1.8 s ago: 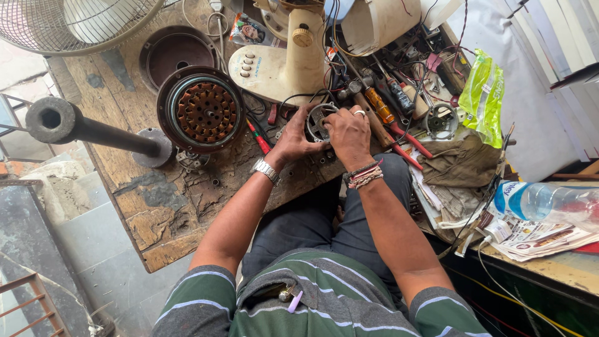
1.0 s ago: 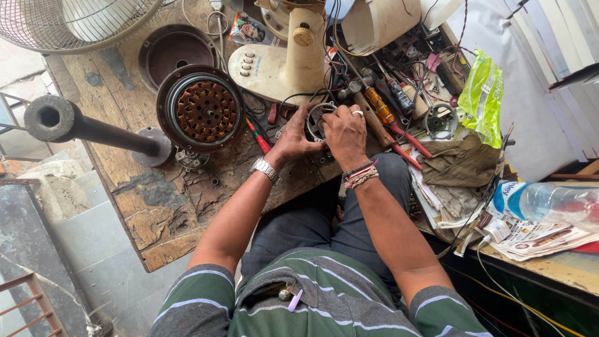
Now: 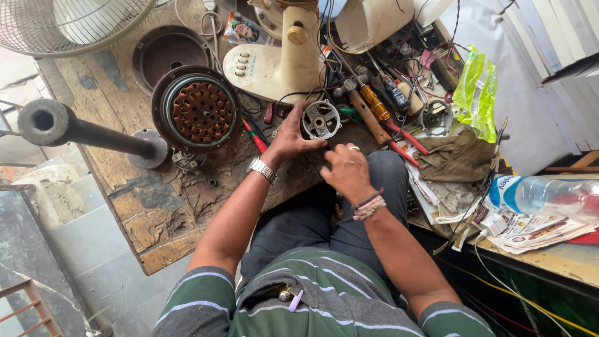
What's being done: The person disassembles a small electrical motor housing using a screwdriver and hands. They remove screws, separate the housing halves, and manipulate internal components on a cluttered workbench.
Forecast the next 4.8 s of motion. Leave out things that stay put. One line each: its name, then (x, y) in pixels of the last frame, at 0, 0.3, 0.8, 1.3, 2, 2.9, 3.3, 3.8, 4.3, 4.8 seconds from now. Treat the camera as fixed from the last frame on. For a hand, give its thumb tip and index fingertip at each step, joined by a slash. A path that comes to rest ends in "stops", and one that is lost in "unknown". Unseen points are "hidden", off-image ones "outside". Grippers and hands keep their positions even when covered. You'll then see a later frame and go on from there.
small dark metal retainer: (326, 155) (326, 155) (326, 155) (326, 155) (334, 152) (324, 126) (320, 123) (317, 124) hidden hidden
right hand: (323, 166)/(328, 158) (325, 132)/(330, 125) (324, 126)/(324, 118) (328, 129)/(321, 124) (335, 159)/(341, 152) (323, 125)/(329, 124) (321, 122)/(327, 120) (317, 131)/(323, 122) (317, 134)/(324, 122) (317, 133)/(328, 125)

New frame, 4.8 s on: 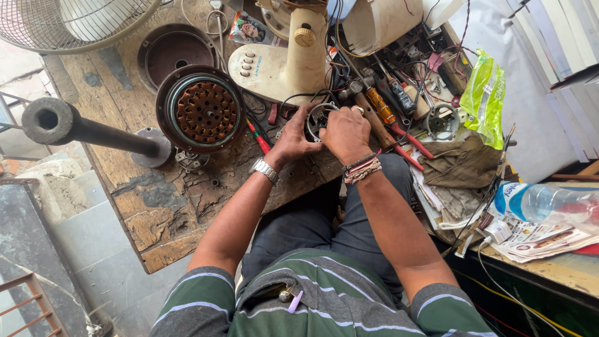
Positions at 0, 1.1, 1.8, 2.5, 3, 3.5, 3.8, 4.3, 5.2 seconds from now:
right hand: (323, 131)/(335, 123) (338, 124)/(343, 115) (342, 139)/(331, 135) (363, 128)/(365, 123) (364, 130)/(365, 126) (356, 126)/(359, 125) (356, 125)/(359, 125) (338, 134)/(338, 126) (334, 138)/(333, 130)

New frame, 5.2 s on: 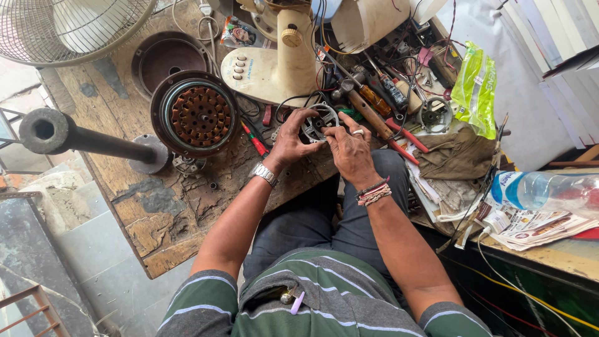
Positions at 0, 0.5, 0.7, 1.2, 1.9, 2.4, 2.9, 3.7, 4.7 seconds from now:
round silver motor end housing: (319, 124) (318, 123) (317, 124) (318, 118) (294, 111) (274, 122) (265, 120) (266, 127) (326, 131)
left hand: (321, 145)/(316, 114) (322, 146)/(317, 117) (321, 146)/(320, 120) (322, 140)/(318, 118) (304, 133)/(292, 104) (288, 143)/(270, 109) (279, 141)/(258, 106) (283, 147)/(258, 112) (328, 153)/(327, 130)
right hand: (327, 138)/(326, 130) (332, 128)/(331, 122) (327, 127)/(327, 123) (352, 124)/(354, 119) (323, 125)/(324, 118) (343, 127)/(343, 124) (326, 134)/(324, 129) (347, 129)/(350, 120) (340, 141)/(340, 136)

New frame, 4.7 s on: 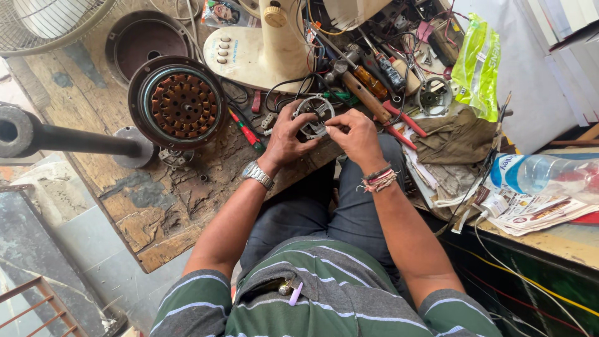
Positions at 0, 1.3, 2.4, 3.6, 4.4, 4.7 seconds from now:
orange-handled screwdriver: (362, 75) (362, 75) (362, 75) (362, 75) (364, 65) (402, 57)
right hand: (329, 127)/(330, 121) (321, 127)/(321, 122) (320, 125)/(320, 119) (317, 121)/(322, 120) (368, 72)/(376, 62) (405, 56)/(428, 39)

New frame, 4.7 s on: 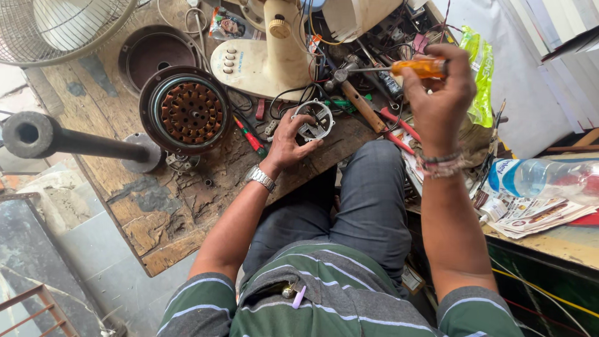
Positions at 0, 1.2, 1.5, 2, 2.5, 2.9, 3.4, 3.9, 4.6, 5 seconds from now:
round silver motor end housing: (314, 121) (312, 121) (313, 122) (312, 121) (314, 121) (310, 119) (321, 117) (336, 117) (305, 111) (314, 131)
orange-handled screwdriver: (402, 68) (326, 111) (325, 112) (333, 117) (377, 109) (368, 91) (371, 78) stops
small dark metal retainer: hidden hidden hidden hidden hidden hidden hidden hidden (327, 129) (336, 119)
left hand: (320, 144)/(312, 121) (319, 145)/(311, 123) (320, 145)/(311, 123) (319, 145)/(310, 125) (318, 145)/(310, 123) (315, 140)/(307, 113) (319, 139)/(321, 119) (329, 136)/(342, 117) (311, 136)/(298, 93) (318, 152)/(304, 113)
right hand: (405, 68)/(427, 52) (333, 112)/(331, 76) (333, 116)/(331, 78) (345, 112)/(348, 77) (375, 119)/(371, 118) (357, 123)/(348, 107) (338, 127)/(328, 127) (342, 120)/(330, 121) (336, 126)/(329, 121) (344, 119)/(342, 111)

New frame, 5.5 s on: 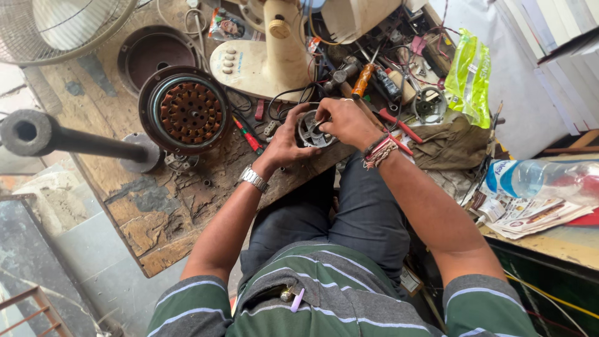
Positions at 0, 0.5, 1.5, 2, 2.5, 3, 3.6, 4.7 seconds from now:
left hand: (319, 154)/(308, 103) (319, 154)/(309, 103) (325, 153)/(317, 127) (326, 154)/(319, 128) (325, 154)/(317, 128) (324, 152)/(310, 119) stops
right hand: (321, 127)/(321, 117) (319, 124)/(315, 119) (329, 130)/(333, 125) (337, 121)/(340, 111) (330, 129)/(329, 119) (328, 131)/(328, 129) (328, 133)/(327, 134) (324, 138)/(327, 133)

